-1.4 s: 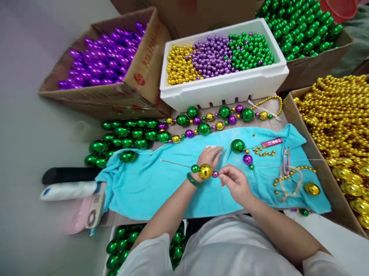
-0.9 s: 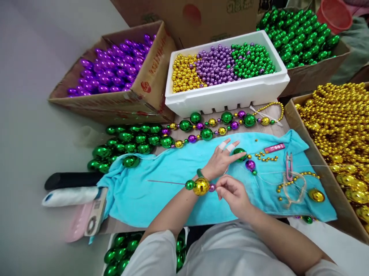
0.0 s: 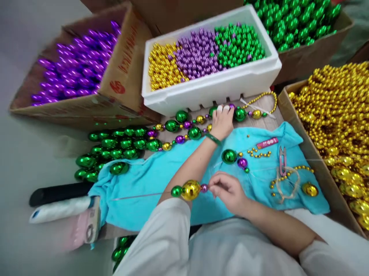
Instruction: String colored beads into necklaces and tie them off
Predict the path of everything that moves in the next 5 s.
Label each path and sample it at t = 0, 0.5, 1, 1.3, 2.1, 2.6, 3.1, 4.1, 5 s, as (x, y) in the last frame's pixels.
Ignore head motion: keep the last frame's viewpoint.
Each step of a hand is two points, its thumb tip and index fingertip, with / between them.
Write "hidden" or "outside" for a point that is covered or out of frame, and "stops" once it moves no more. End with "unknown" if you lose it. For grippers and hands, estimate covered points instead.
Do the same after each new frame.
partly strung bead necklace: (229, 157) (234, 161) (228, 167) (226, 166) (224, 171) (223, 169) (223, 165) (221, 164) (220, 165)
long beading needle: (161, 194) (155, 215) (143, 234) (143, 234) (153, 230) (186, 168) (198, 150) (208, 142) (215, 144)
left hand: (230, 120)/(235, 110) (240, 162)/(241, 154) (233, 171)/(238, 154) (229, 174)/(232, 148) (210, 158)/(215, 150) (198, 163)/(201, 154) (198, 156)/(201, 150) (172, 122)/(178, 117) (106, 84)/(90, 83)
right hand: (209, 191)/(209, 195) (204, 202)/(205, 207) (195, 212)/(196, 217) (193, 215)/(194, 219) (197, 212)/(195, 216) (212, 180)/(211, 182) (222, 155)/(221, 156) (229, 158)/(230, 157) (229, 159)/(233, 157)

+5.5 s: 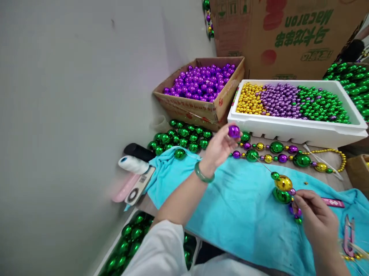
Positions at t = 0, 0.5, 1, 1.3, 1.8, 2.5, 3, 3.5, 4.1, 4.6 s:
partly strung bead necklace: (283, 195) (284, 198) (285, 199) (284, 198) (284, 198) (283, 200) (277, 200) (262, 201) (270, 203) (283, 194)
long beading needle: (272, 172) (264, 184) (264, 185) (264, 185) (266, 185) (265, 185) (251, 185) (258, 187) (271, 171) (299, 135)
large purple bead: (234, 132) (237, 161) (238, 162) (237, 163) (254, 177) (260, 185) (252, 191) (260, 197) (266, 193) (286, 187)
left hand: (227, 124)/(234, 120) (227, 157)/(241, 162) (228, 158)/(241, 164) (228, 160)/(239, 164) (250, 180)/(252, 167) (257, 183)/(260, 174) (251, 183)/(254, 184) (256, 181)/(260, 183) (255, 147)/(256, 146) (251, 110)/(251, 107)
right hand: (294, 198)/(294, 198) (291, 213)/(291, 213) (293, 217)/(292, 215) (292, 216)/(291, 215) (289, 212)/(288, 211) (285, 210)/(288, 204) (265, 203)/(265, 194) (260, 193)/(257, 192) (271, 180)/(268, 181) (294, 181)/(292, 173)

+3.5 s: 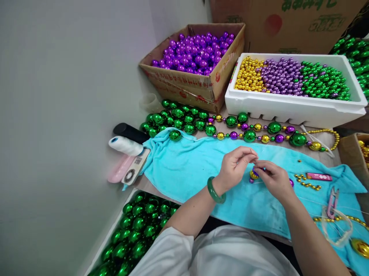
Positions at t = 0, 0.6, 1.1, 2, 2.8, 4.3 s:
partly strung bead necklace: (258, 175) (265, 177) (279, 166) (270, 167) stops
long beading needle: (255, 163) (268, 148) (300, 107) (258, 147) (255, 154) (247, 154)
large purple bead: (256, 171) (262, 168) (283, 159) (269, 173) (262, 174) (261, 177)
small gold bead: hidden hidden hidden (243, 125) (251, 144) (262, 170)
large green bead: (189, 129) (189, 129) (189, 129) (189, 129) (189, 129) (215, 134)
left hand: (253, 155)/(257, 157) (254, 124)/(254, 123) (249, 87)/(250, 84) (240, 124)/(245, 121) (253, 147)/(246, 125) (222, 142)/(213, 128)
right hand: (256, 169)/(253, 168) (267, 156)/(264, 158) (292, 153)/(289, 146) (272, 172)/(270, 171) (266, 171)/(263, 171) (265, 177)/(264, 175)

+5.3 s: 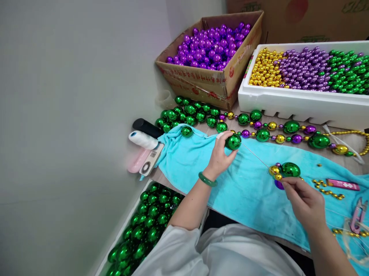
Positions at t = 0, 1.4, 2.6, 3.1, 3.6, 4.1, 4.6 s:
partly strung bead necklace: (284, 172) (283, 172) (282, 172) (280, 166) (285, 173) (287, 170) (284, 178)
long beading needle: (260, 161) (262, 166) (264, 150) (305, 148) (322, 160) (308, 152) (278, 154)
large purple bead: (280, 184) (275, 182) hidden (267, 167) (266, 168) (278, 173) (269, 181)
large green bead: (233, 141) (250, 156) (263, 173) (285, 163) (284, 169) (299, 168) (287, 191)
small lilac bead: hidden hidden hidden hidden hidden (309, 80) (266, 129)
left hand: (237, 149)/(234, 134) (252, 171)/(244, 135) (269, 156)/(275, 159) (298, 126)/(306, 117) (303, 83)/(304, 84) (303, 85)/(310, 83) (262, 128)/(270, 122)
right hand: (284, 185)/(281, 183) (281, 181)/(279, 180) (267, 170)/(262, 166) (291, 160)/(286, 161) (309, 169)/(305, 171) (307, 167)/(302, 166) (293, 187)/(290, 185)

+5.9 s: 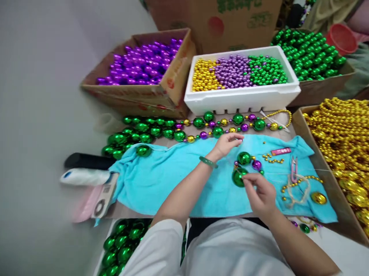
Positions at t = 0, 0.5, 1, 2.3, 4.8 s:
long beading needle: (231, 165) (234, 147) (235, 146) (234, 145) (246, 141)
large green bead: (240, 177) (246, 176) (245, 174) (245, 177) (241, 168)
small lilac bead: (241, 140) (269, 145) stops
small lilac bead: hidden hidden hidden (214, 122) (252, 157)
left hand: (243, 142)/(245, 138) (231, 89)/(233, 87) (223, 87)/(224, 84) (212, 122)/(213, 116) unknown
right hand: (248, 180)/(244, 181) (255, 170)/(250, 172) (251, 166)/(248, 167) (251, 168)/(249, 166) (253, 161)/(253, 163)

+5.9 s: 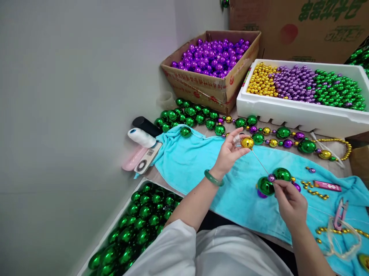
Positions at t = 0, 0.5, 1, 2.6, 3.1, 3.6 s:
partly strung bead necklace: (275, 182) (267, 180) (283, 172) (275, 181) (299, 190) (335, 205)
long beading needle: (259, 162) (259, 153) (282, 95) (301, 103) hidden hidden
large purple bead: (262, 193) (262, 192) (269, 172) hidden hidden (320, 192)
large green bead: (266, 186) (262, 181) (276, 163) (264, 156) (282, 163) (317, 175)
small lilac bead: (271, 178) (273, 176) (289, 150) hidden hidden hidden
large gold bead: (247, 143) (267, 166) (290, 138) (273, 149) (288, 156) (304, 163)
left hand: (251, 151)/(242, 130) (268, 160)/(269, 158) (298, 124)/(298, 129) (269, 165)/(268, 146) (257, 163)/(259, 146) (322, 130)/(320, 106)
right hand: (274, 186)/(273, 184) (275, 179)/(275, 174) (288, 153)/(281, 136) (306, 96)/(317, 105) unknown

